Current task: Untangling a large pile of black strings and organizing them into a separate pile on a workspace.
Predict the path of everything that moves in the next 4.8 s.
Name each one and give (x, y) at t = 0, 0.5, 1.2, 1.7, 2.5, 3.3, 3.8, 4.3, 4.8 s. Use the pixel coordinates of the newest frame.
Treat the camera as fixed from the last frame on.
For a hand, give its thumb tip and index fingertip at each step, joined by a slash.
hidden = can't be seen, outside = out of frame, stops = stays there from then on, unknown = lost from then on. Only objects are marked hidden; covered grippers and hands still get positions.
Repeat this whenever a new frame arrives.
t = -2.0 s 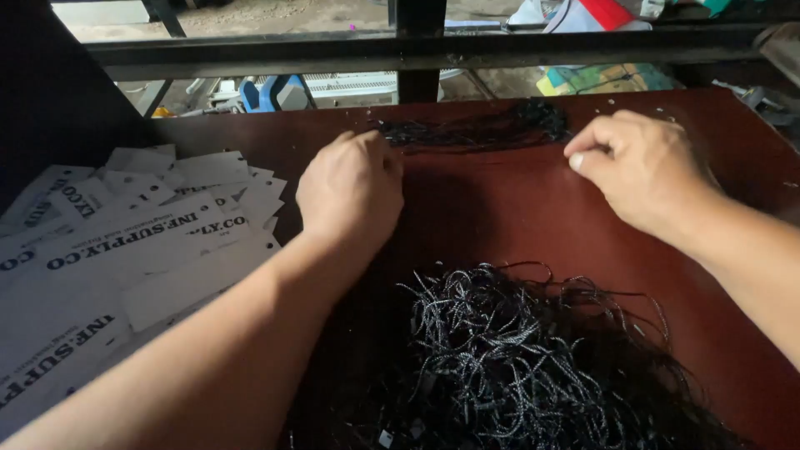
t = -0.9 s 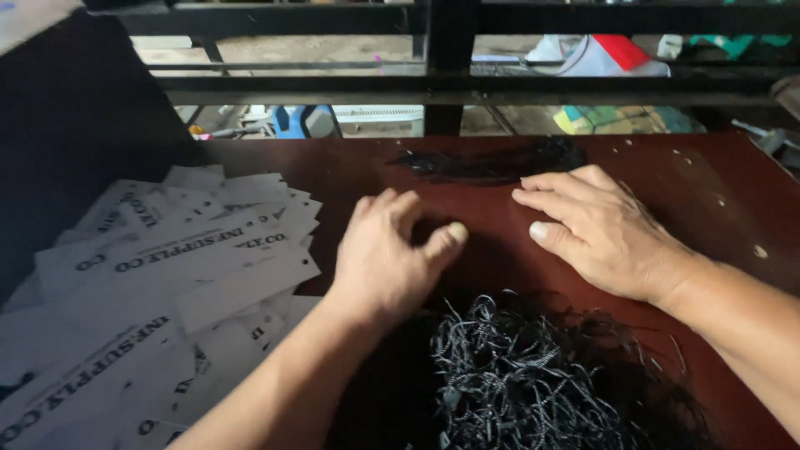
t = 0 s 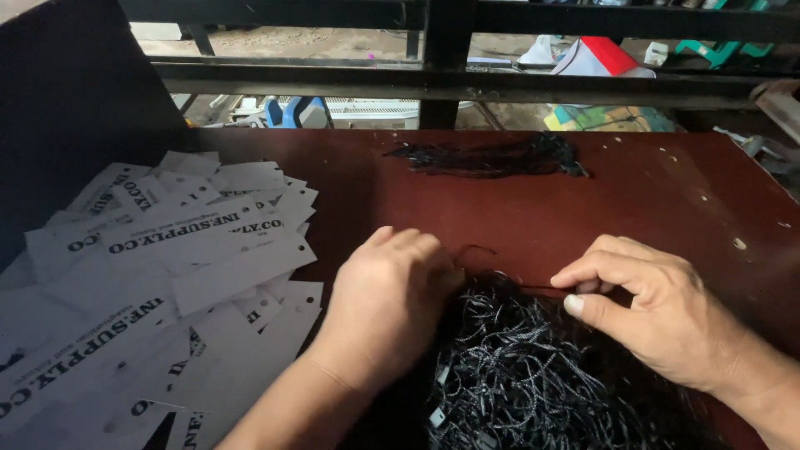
tangled pile of black strings: (525, 369) (531, 378) (528, 371) (552, 392) (549, 382) (547, 391) (562, 384) (556, 383) (565, 409)
black tag string: hidden hidden hidden (507, 271) (573, 212) (571, 286) (582, 262) (582, 263) (601, 252)
left hand: (458, 271)/(436, 284) (451, 280)/(429, 290) (438, 273)/(427, 284) (504, 286)/(484, 287) (552, 238)/(550, 258) (560, 267)/(539, 289) (495, 322)/(484, 284) (462, 294)/(449, 272) (567, 309)/(550, 309)
right hand: (571, 304)/(557, 291) (574, 298)/(555, 282) (577, 297)/(558, 284) (513, 285)/(514, 278) (606, 178)/(588, 161) (599, 254)/(567, 250) (665, 237)/(634, 230) (672, 236)/(643, 224) (673, 235)/(657, 222)

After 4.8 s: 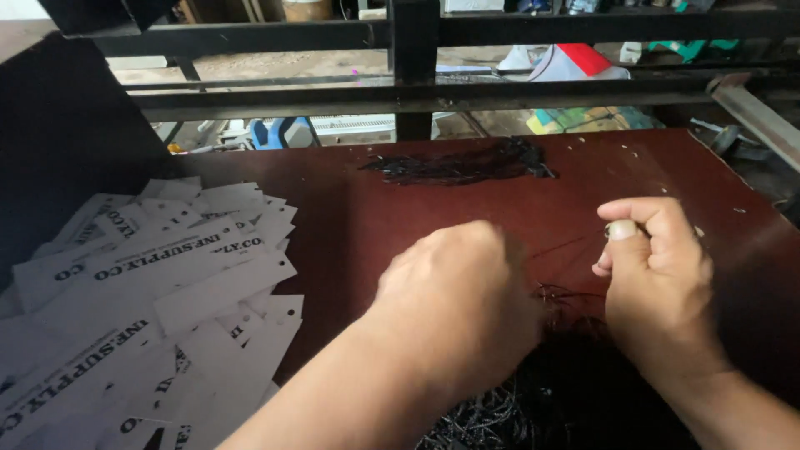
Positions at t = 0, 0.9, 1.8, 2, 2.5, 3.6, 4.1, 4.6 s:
tangled pile of black strings: (525, 394) (472, 364) (463, 364) (463, 364) (497, 386) (486, 372) (476, 356) (503, 378)
black tag string: (560, 246) (508, 219) (510, 252) (518, 255) (544, 196) (565, 231) (558, 231) (554, 235)
left hand: (517, 300)/(508, 302) (452, 208)/(453, 206) (394, 139)/(377, 169) (382, 35)/(386, 78) (528, 225)/(534, 240) (529, 228)/(515, 253) (513, 164)/(506, 181) (480, 304)/(480, 264)
right hand: (622, 225)/(608, 215) (563, 251)/(548, 249) (573, 243)/(556, 235) (565, 245)/(558, 231) (589, 165)/(586, 149) (620, 200)/(611, 207) (609, 223)/(592, 228) (632, 212)/(627, 216)

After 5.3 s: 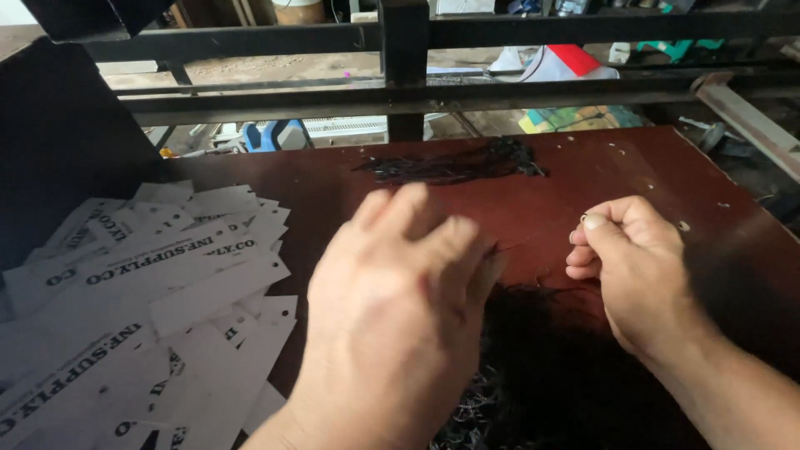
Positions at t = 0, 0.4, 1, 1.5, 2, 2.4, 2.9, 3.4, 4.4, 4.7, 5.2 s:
tangled pile of black strings: (525, 375) (525, 375) (488, 359) (475, 364) (509, 391) (491, 377) (463, 368) (461, 365) (469, 369) (473, 364) (474, 380)
black tag string: (538, 238) (510, 224) (533, 216) hidden hidden hidden (556, 178) (545, 209) (525, 262) (519, 254) hidden
left hand: (497, 247)/(469, 260) (494, 257)/(444, 163) (427, 276)/(411, 289) (427, 253)/(408, 280) (546, 297)/(526, 324) (522, 232)/(517, 246) (460, 209)/(433, 231) (435, 236)/(427, 237) (435, 248)/(430, 258) (454, 205)/(424, 238) (505, 234)/(473, 266)
right hand: (595, 220)/(585, 227) (552, 219)/(549, 221) (678, 141)/(676, 146) (626, 219)/(615, 222) (606, 177)/(599, 185) (576, 162)/(570, 163) (626, 135)/(624, 136) (579, 229)/(574, 247) (561, 258)/(557, 266) (571, 244)/(546, 231) (501, 264)/(489, 264)

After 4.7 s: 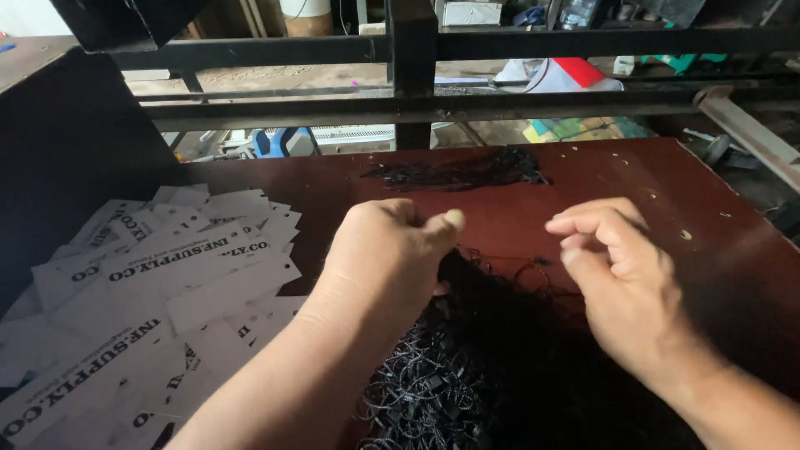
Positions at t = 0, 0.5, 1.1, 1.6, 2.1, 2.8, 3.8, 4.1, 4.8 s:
tangled pile of black strings: (481, 363) (488, 382) (472, 353) (482, 373) (501, 359) (507, 362) (512, 361) (514, 361) (506, 373)
black tag string: (525, 260) hidden hidden hidden hidden hidden (529, 246) (537, 237) (532, 249)
left hand: (463, 211)/(434, 242) (512, 240)/(481, 270) (433, 176)/(431, 206) (500, 177)/(479, 218) (466, 265)/(454, 286) (439, 282)/(438, 296) (386, 295)/(400, 303) (409, 292)/(391, 280) (484, 267)/(446, 285)
right hand: (576, 250)/(551, 237) (508, 269)/(496, 269) (528, 279)/(520, 281) (476, 282)/(476, 283) (526, 249)/(517, 263) (535, 275)/(529, 289) (547, 245)/(552, 251) (565, 224)/(549, 212) (595, 212)/(596, 200)

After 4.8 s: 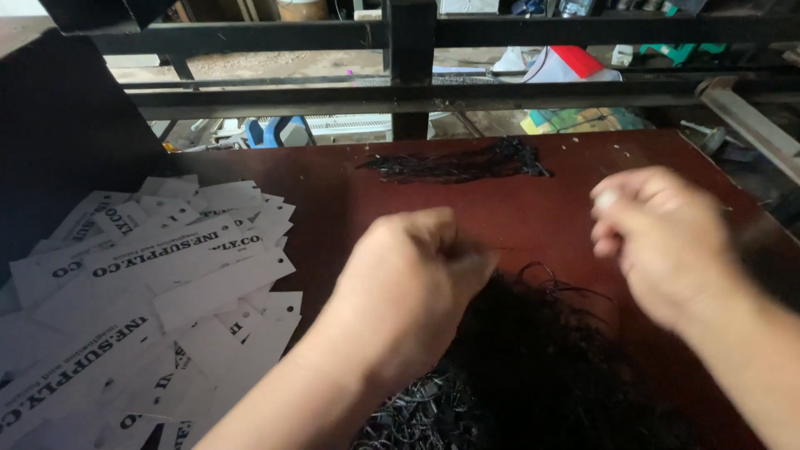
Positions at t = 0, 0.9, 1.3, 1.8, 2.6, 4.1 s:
black tag string: (538, 244) (526, 238) (474, 203) (471, 167) (461, 164) hidden
left hand: (489, 263)/(450, 282) (470, 254)/(476, 266) (376, 213)/(384, 220) (387, 168)/(377, 180) (376, 158)/(377, 163) (412, 204)/(408, 215)
right hand: (601, 206)/(602, 194) (575, 225)/(573, 215) (562, 201)/(567, 208) (553, 159)/(551, 155) (530, 152)/(528, 150) (518, 268)/(496, 246)

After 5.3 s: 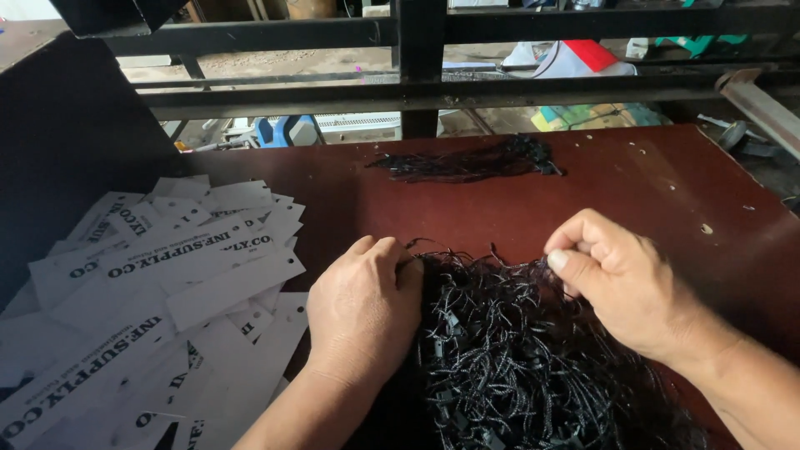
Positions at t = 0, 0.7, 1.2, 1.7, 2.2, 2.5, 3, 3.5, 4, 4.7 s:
tangled pile of black strings: (519, 356) (511, 353) (516, 354) (519, 361) (494, 350) (502, 361) stops
black tag string: hidden hidden hidden (519, 229) (480, 216) (501, 245) (476, 241) (505, 221) (466, 170) (485, 187)
left hand: (409, 262)/(396, 287) (408, 265)/(401, 286) (465, 228)/(454, 218) (525, 242)/(513, 247) (458, 190)/(447, 206) (497, 204)/(493, 228) (481, 244)/(482, 257) (517, 208)/(521, 187) (459, 132)/(507, 155) (401, 168)/(404, 190)
right hand: (558, 258)/(554, 267) (563, 258)/(551, 255) (556, 222)/(553, 234) (525, 216)/(532, 237) (543, 259)/(540, 265) (496, 231)/(490, 226) (491, 245)/(479, 231) (477, 275)/(497, 288) (517, 207)/(507, 243) (583, 194)/(568, 196)

